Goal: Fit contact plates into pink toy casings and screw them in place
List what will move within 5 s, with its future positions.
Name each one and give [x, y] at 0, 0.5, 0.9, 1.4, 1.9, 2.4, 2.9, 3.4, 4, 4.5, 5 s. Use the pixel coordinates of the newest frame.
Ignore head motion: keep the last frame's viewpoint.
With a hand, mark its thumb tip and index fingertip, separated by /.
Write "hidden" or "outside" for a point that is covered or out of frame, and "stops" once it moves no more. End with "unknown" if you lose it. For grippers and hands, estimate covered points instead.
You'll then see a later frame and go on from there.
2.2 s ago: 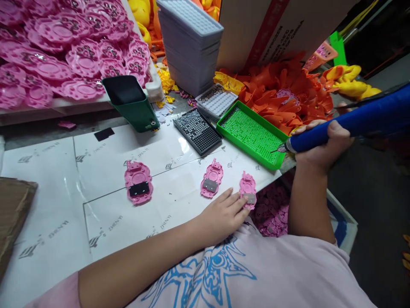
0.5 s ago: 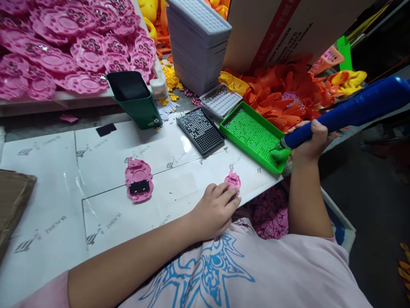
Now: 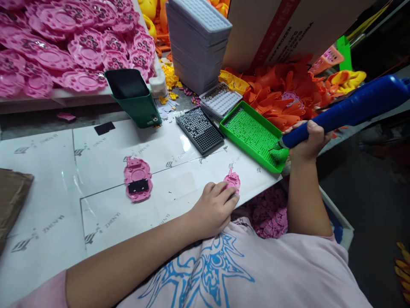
blue electric screwdriver: [349, 110] [348, 126] [324, 134] [309, 135] [317, 130] [349, 113] [346, 112] [335, 123] [314, 144] [305, 152] [327, 171]
left hand: [231, 211]/[239, 199] [231, 211]/[239, 199] [232, 209]/[240, 198] [233, 209]/[241, 198] [232, 207]/[240, 198] [233, 208]/[240, 198] [233, 208]/[240, 198] [233, 208]/[239, 198] [233, 208]/[241, 198] [233, 208]/[240, 198] [227, 208]/[232, 184]
right hand: [310, 124]/[312, 123] [337, 130]/[326, 126] [287, 152]/[280, 148] [267, 161]/[260, 148] [281, 152]/[271, 147] [319, 124]/[319, 122] [315, 125]/[319, 122] unknown

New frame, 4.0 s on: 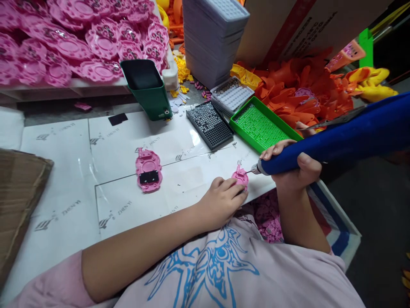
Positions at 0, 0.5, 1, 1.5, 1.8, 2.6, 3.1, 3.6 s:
blue electric screwdriver: [336, 141] [327, 148] [349, 170] [392, 155] [386, 110] [359, 106] [339, 137] [298, 138]
pink toy casing with black plate: [149, 171] [149, 171] [149, 171] [149, 171] [146, 168] [226, 172] [236, 174] [237, 174]
left hand: [241, 204]/[248, 194] [241, 204]/[248, 194] [234, 204]/[240, 180] [257, 209]/[263, 192] [156, 170]/[131, 160] [220, 180]/[222, 167] [233, 181]/[232, 168] [233, 182]/[232, 169]
right hand: [298, 154]/[289, 149] [277, 166]/[272, 152] [348, 180]/[334, 162] [376, 152]/[380, 140] [337, 121]/[335, 124] [323, 120]/[328, 111] [367, 138]/[355, 102] [304, 143]/[290, 132]

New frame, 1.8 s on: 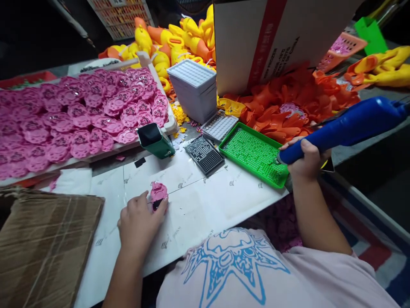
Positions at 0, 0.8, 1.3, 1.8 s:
blue electric screwdriver: [343, 130] [321, 127] [285, 166] [252, 171]
pink toy casing with black plate: [159, 198] [220, 194] [230, 195] [231, 195]
left hand: [165, 198]/[149, 192] [214, 202]/[216, 190] [226, 203]/[225, 190] [226, 203]/[226, 191]
right hand: [303, 142]/[304, 144] [294, 142]/[298, 132] [303, 168]/[287, 140] [256, 175]/[247, 165]

